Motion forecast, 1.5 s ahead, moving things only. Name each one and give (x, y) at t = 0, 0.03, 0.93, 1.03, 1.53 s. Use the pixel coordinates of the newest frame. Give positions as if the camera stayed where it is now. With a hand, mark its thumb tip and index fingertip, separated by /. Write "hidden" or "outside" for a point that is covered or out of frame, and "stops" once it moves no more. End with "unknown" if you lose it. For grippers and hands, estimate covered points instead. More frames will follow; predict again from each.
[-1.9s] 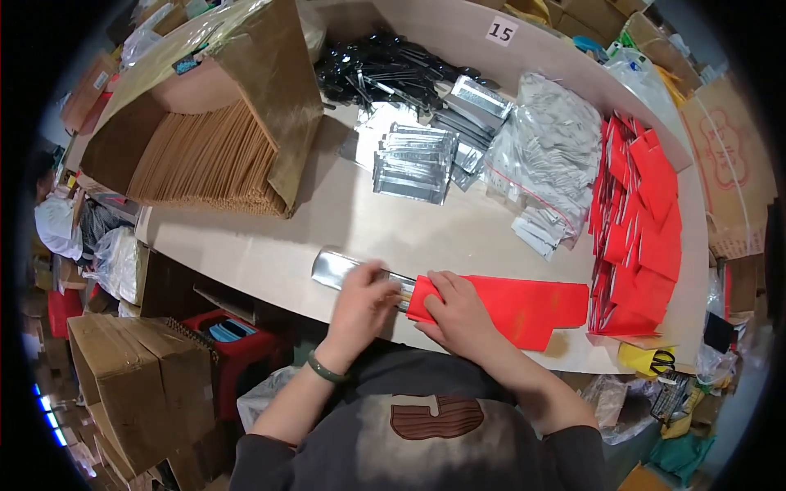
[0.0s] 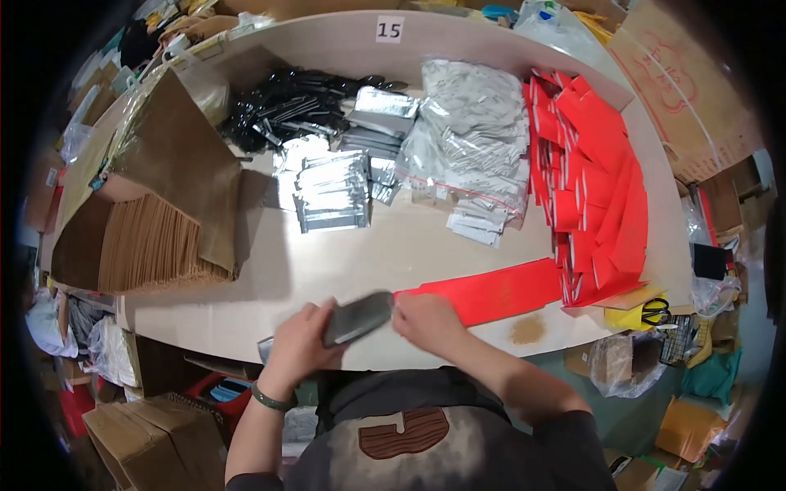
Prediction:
metal sleeve-filling scoop: (329, 329) (325, 322) (353, 324) stops
red paper sleeve: (479, 296) (478, 295) (449, 311) stops
silver foil packet: (334, 218) (334, 218) (340, 219) (349, 227) (345, 240)
left hand: (343, 350)/(338, 303) (337, 344)/(326, 300) (357, 263)/(336, 214) (366, 262)/(352, 214) (186, 258)/(184, 253)
right hand: (394, 316)/(403, 314) (397, 315)/(407, 314) (476, 234)/(475, 222) (481, 238)/(478, 226) (372, 257)/(372, 254)

